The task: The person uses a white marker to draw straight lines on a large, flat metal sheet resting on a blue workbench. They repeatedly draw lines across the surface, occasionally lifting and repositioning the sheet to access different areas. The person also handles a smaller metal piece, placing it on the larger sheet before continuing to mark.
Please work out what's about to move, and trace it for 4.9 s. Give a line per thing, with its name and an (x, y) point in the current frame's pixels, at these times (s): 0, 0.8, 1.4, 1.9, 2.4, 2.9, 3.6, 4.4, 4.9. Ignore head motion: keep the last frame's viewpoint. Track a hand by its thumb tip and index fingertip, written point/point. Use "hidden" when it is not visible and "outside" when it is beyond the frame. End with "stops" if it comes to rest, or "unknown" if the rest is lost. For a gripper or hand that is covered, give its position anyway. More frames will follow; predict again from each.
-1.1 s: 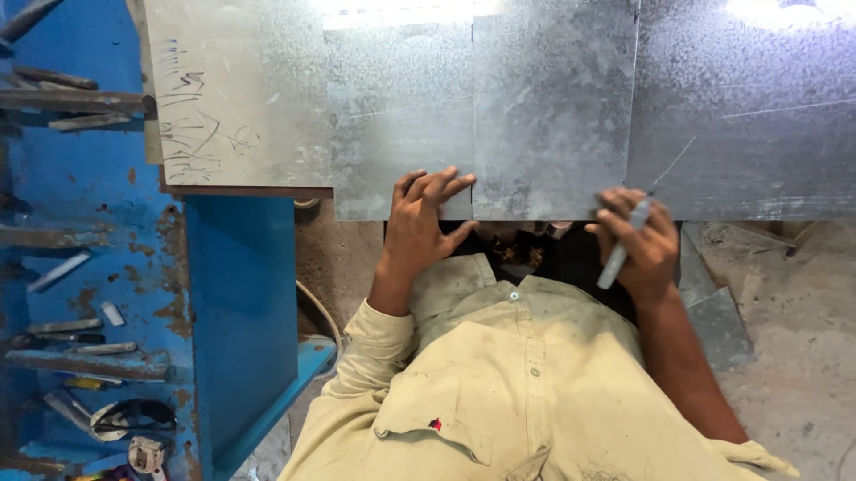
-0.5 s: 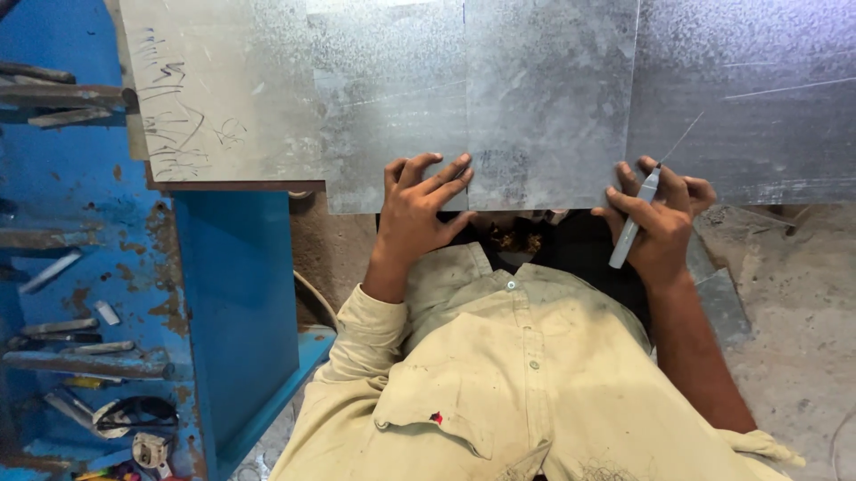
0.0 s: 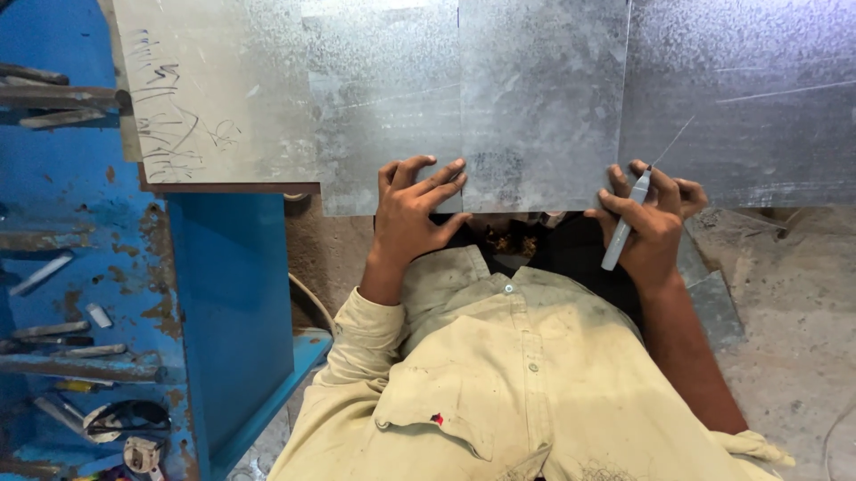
white marker: (626, 220) (637, 219) (637, 217) (711, 206) (697, 20) (678, 33) (672, 3) (668, 190) (665, 197)
left hand: (471, 214)/(462, 178) (465, 208)/(462, 170) (464, 206)/(459, 171) (457, 212)/(441, 148) (568, 220)/(578, 125) (563, 215)/(578, 136) (556, 213)/(577, 132) (553, 212)/(578, 127) (553, 215)/(579, 124)
right hand: (584, 208)/(601, 196) (605, 211)/(614, 200) (603, 206)/(609, 198) (676, 186)/(682, 167) outside (652, 9)/(647, 17) (644, 1)/(640, 8) (649, 168)/(648, 164) (648, 175)/(641, 179)

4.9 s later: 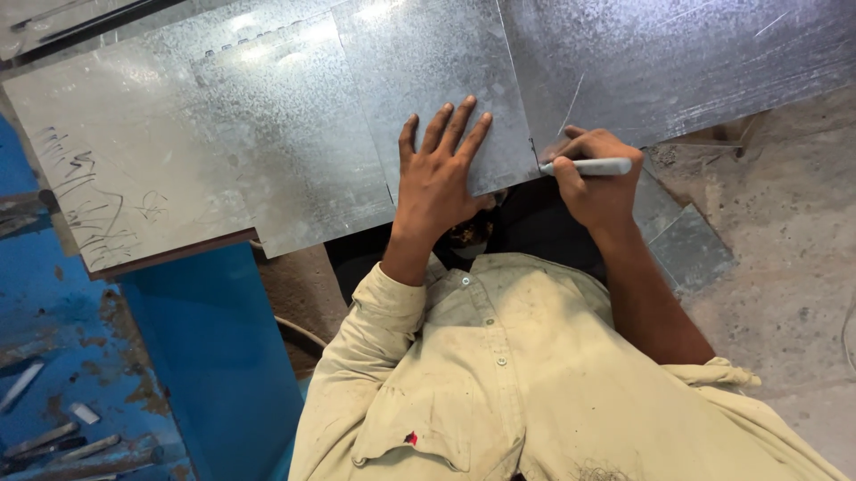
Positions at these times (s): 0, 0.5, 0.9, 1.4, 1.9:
white marker: (588, 167) (685, 126) (751, 98) (593, 146) (558, 152)
large galvanized metal sheet: (555, 71) (574, 54) (568, 53) (460, 93) (446, 107)
small rectangular metal piece: (440, 96) (458, 89) (458, 89) (458, 89) (324, 147)
left hand: (491, 207)/(488, 114) (398, 221)/(422, 224) (377, 210)/(394, 246) (265, 243)/(289, 242) (285, 167)/(232, 170)
right hand: (566, 149)/(562, 154) (732, 64)/(732, 53) (728, 67)/(740, 46) (583, 125)/(589, 103) (534, 142)/(538, 115)

